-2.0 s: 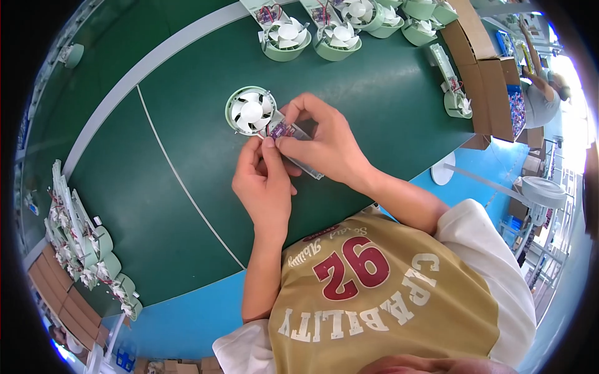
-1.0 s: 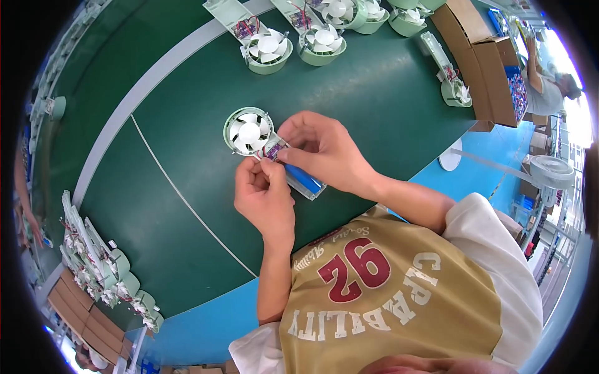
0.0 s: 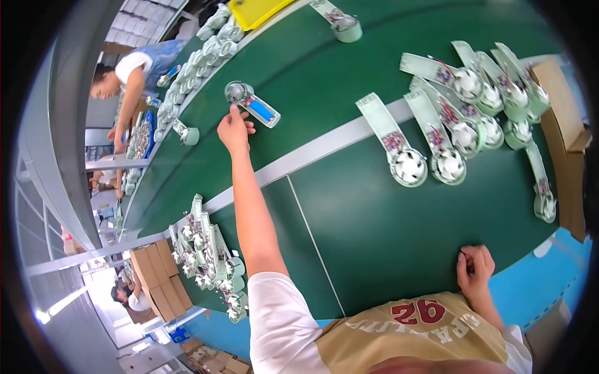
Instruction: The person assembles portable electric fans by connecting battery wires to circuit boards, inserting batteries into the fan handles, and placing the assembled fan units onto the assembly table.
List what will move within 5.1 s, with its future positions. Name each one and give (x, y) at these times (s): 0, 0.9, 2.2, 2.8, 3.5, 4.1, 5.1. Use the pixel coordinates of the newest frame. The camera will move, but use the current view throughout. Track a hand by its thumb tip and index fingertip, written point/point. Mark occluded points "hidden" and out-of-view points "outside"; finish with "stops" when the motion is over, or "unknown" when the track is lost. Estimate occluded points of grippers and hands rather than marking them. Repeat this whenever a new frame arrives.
mint green handheld fan: (252, 104) (228, 138) stops
mint green handheld fan: (185, 133) (189, 142) (333, 269) (402, 240) (395, 232) stops
mint green handheld fan: (337, 20) (321, 22) (323, 175) stops
blue cylindrical battery with wires: hidden hidden hidden hidden hidden (434, 289) (430, 227)
left hand: (233, 106)/(242, 112) (204, 139)/(194, 153) (333, 282)/(314, 268) (357, 243)/(382, 216) (407, 288)/(410, 279) (405, 284)/(405, 280) (409, 239)/(407, 240)
right hand: (464, 253)/(464, 251) (315, 50)/(331, 16) (479, 171)/(499, 144) unknown

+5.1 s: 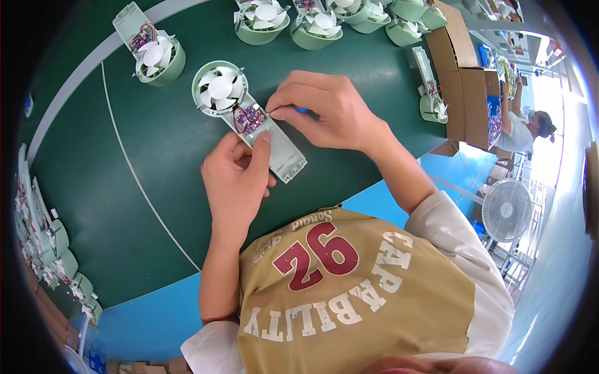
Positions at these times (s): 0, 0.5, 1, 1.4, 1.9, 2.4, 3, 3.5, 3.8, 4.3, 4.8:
mint green handheld fan: (247, 119) (249, 119) (246, 119) (247, 119) (253, 124) (251, 125) (253, 122) (255, 127) (253, 128) (246, 192) (225, 220)
blue cylindrical battery with wires: (301, 109) hidden hidden hidden (313, 155) (292, 151) (279, 146) (280, 164) (275, 169) (264, 224) (246, 252)
left hand: (269, 136)/(265, 143) (268, 136)/(269, 139) (267, 136)/(268, 142) (266, 136)/(268, 145) (261, 137)/(272, 147) (260, 140)/(270, 149) (258, 139)/(275, 156) (250, 142)/(271, 151) (251, 141)/(264, 160) (229, 199)/(241, 207) (193, 189)/(188, 181)
right hand: (280, 112)/(275, 107) (278, 117)/(274, 112) (279, 120)/(271, 116) (291, 142)/(271, 123) (316, 169)/(307, 141) (294, 169)/(297, 148) (286, 163)/(290, 153) (267, 135)/(268, 114) (261, 138)/(265, 120) (242, 177)/(250, 146) (227, 201)/(225, 172)

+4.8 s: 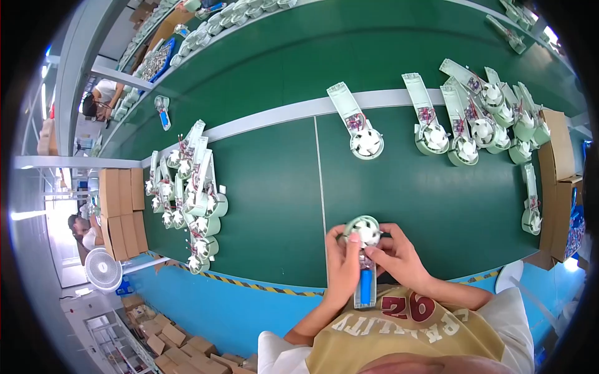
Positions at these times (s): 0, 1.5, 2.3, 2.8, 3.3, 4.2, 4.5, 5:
mint green handheld fan: (364, 260) (230, 70) stops
mint green handheld fan: (506, 35) (506, 35) (472, 21) (427, 133) (385, 234) (394, 216) (407, 216) (407, 216)
blue cylindrical battery with wires: (365, 286) (233, 81) stops
blue cylindrical battery with wires: hidden hidden hidden hidden hidden (513, 185) (459, 242) (431, 261)
left hand: (351, 231)/(347, 225) (358, 172)/(352, 178) (395, 218)/(385, 226) (386, 129)/(428, 146) (363, 187)/(396, 189) (347, 179)/(369, 175) (360, 205)/(359, 190) (415, 261)/(417, 248)
right hand: (370, 248)/(374, 230) (511, 149)/(510, 144) (473, 37)/(484, 29) (442, 124)/(412, 92) (555, 162)/(556, 148) (519, 192)/(515, 173) (448, 245)/(441, 236) (425, 261)/(420, 255)

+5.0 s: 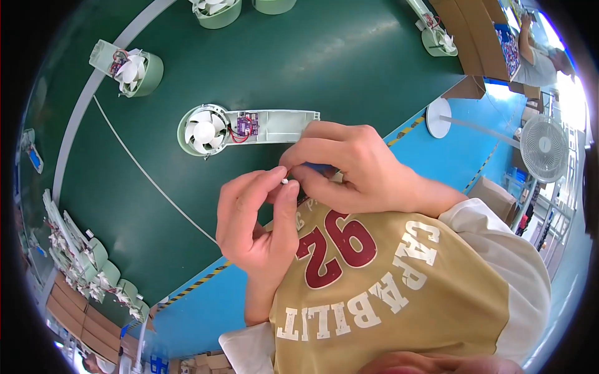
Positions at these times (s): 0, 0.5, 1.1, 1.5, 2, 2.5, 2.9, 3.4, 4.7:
mint green handheld fan: (245, 128) (245, 128) (245, 128) (248, 126) (261, 124) (263, 127) (263, 128) (264, 128) (264, 133)
blue cylindrical battery with wires: (318, 168) (332, 158) (327, 148) (323, 99) (304, 102) (300, 101) (296, 106) hidden (321, 142)
left hand: (291, 183)/(276, 167) (289, 180)/(283, 166) (286, 172)/(278, 162) (226, 114)/(195, 102) (267, 122)/(229, 77) (261, 118)/(232, 80) (253, 114)/(233, 80) (251, 112)/(233, 81) (257, 116)/(239, 84)
right hand: (309, 172)/(294, 169) (303, 176)/(296, 173) (302, 165)/(295, 161) (297, 111)/(292, 107) (283, 112)/(273, 109) (282, 110)/(275, 110) (282, 114)/(278, 112) (291, 115)/(275, 115) (323, 157)/(317, 134)

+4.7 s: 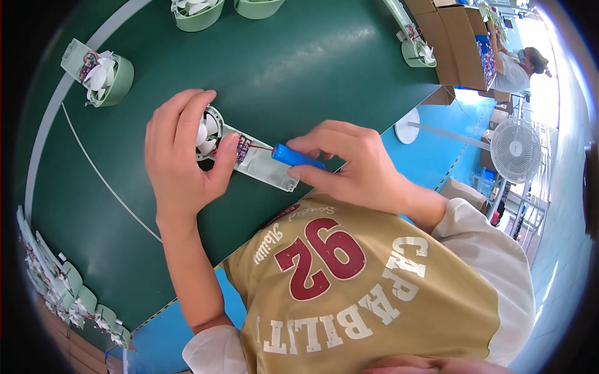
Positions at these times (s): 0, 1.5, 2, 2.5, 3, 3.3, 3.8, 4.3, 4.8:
mint green handheld fan: (240, 150) (236, 145) (235, 146) (234, 157) (61, 158) hidden hidden hidden hidden
blue cylindrical battery with wires: (299, 158) (270, 157) (272, 171) (274, 185) (81, 167) (51, 74) hidden hidden hidden
left hand: (232, 131)/(215, 96) (189, 172)/(169, 162) (228, 148)/(238, 150) (225, 165)/(234, 167) (54, 162)/(65, 168) unknown
right hand: (301, 174)/(294, 150) (279, 161)/(270, 136) (251, 153)/(246, 148) (247, 171)/(247, 136) (272, 165)/(274, 148) (269, 170)/(274, 164) (267, 170)/(271, 164) (264, 183)/(258, 174) (301, 131)/(308, 129)

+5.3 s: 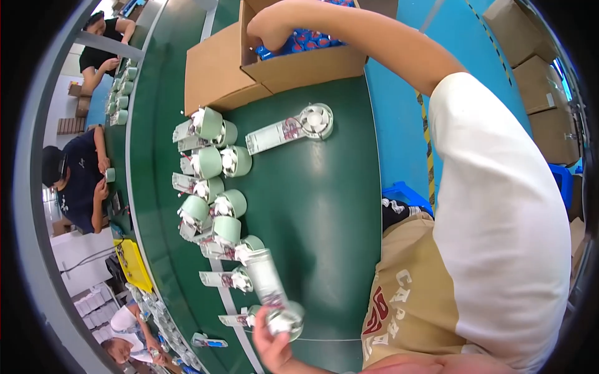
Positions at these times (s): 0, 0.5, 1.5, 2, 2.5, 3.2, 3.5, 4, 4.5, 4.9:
mint green handheld fan: (273, 297) (299, 288) (308, 288) (308, 288) (308, 288) (315, 283) (314, 281) stops
blue cylindrical battery with wires: hidden hidden hidden (355, 290) (349, 291) (318, 262) stops
left hand: (281, 332)/(263, 303) (306, 317)/(288, 299) (336, 308)/(317, 308) (342, 307)/(333, 309) (343, 304)/(337, 308) (281, 288)/(281, 281) (281, 286)/(281, 280) stops
right hand: (266, 44)/(265, 40) (261, 24)/(265, 16) (338, 300)/(351, 306) (351, 300)/(358, 302) (347, 305)/(344, 301) (320, 268)/(315, 272) stops

